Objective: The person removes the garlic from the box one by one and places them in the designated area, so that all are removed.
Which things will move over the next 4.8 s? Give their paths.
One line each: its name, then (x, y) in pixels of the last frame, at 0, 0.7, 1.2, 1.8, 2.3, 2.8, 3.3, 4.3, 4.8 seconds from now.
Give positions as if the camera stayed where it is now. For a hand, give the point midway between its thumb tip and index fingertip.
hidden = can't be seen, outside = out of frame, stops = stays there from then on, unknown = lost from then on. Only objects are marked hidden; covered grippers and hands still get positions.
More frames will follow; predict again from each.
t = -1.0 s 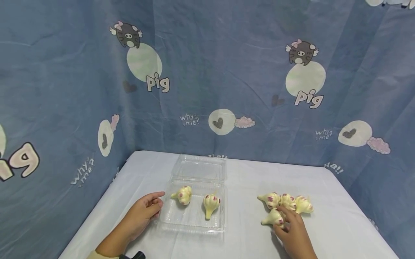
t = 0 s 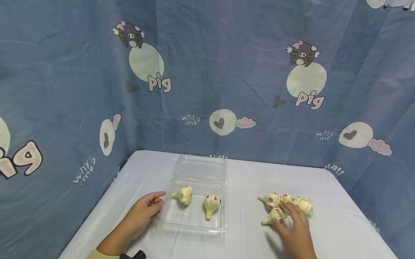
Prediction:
white garlic bulb with purple marks: (212, 204) (212, 204) (212, 204) (212, 204) (212, 204) (212, 204) (212, 204) (203, 204) (201, 207)
right hand: (267, 209) (252, 210) (232, 215) (219, 210) (212, 206) (204, 203) (197, 202) (190, 201) (192, 204)

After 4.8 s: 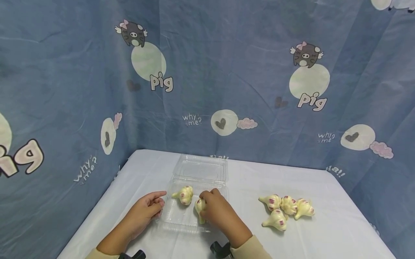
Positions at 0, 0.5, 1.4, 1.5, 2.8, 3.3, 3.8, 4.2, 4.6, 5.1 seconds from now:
white garlic bulb with purple marks: (202, 207) (201, 207) (201, 203) (201, 202) (210, 197) (214, 197) (220, 198) (228, 197) (234, 197) (243, 196)
right hand: (192, 205) (191, 204) (191, 200) (191, 200) (201, 195) (205, 195) (211, 195) (218, 195) (225, 195) (233, 195)

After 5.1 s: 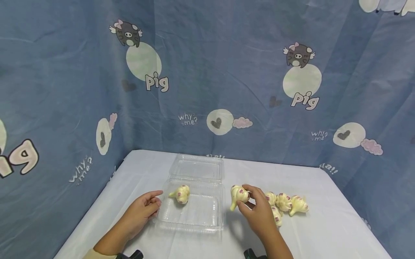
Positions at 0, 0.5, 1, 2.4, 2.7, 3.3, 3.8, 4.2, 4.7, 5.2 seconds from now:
white garlic bulb with purple marks: (239, 194) (251, 195) (260, 196) (276, 201) (280, 203) (284, 205) (288, 211) (290, 213) (293, 215) (291, 218)
right hand: (230, 193) (241, 195) (249, 195) (266, 198) (270, 199) (273, 202) (278, 208) (280, 209) (284, 212) (282, 214)

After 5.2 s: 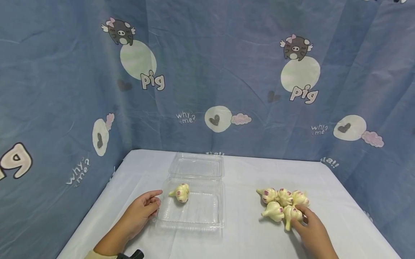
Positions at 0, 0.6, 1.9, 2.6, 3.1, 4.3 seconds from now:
right hand: (283, 210) (279, 211) (285, 206) (278, 202) (261, 203) (226, 210)

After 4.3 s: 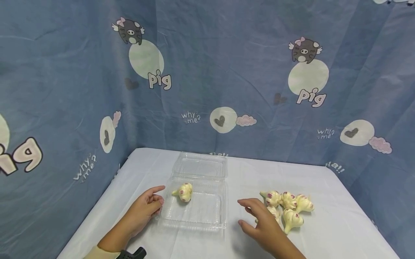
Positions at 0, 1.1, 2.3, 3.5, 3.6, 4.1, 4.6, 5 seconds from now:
right hand: (229, 211) (207, 205) (185, 199) (175, 197) (175, 197) (174, 195) (175, 195) (173, 200)

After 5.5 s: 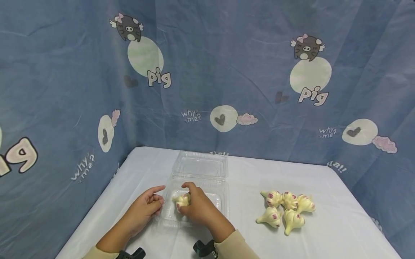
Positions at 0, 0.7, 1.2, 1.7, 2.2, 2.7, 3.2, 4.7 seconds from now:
white garlic bulb with purple marks: (183, 201) (188, 190) (202, 189) (214, 192) (234, 194) (255, 198) (273, 205) hidden
right hand: (172, 197) (175, 189) (189, 186) (202, 189) (222, 191) (242, 193) (259, 201) unknown

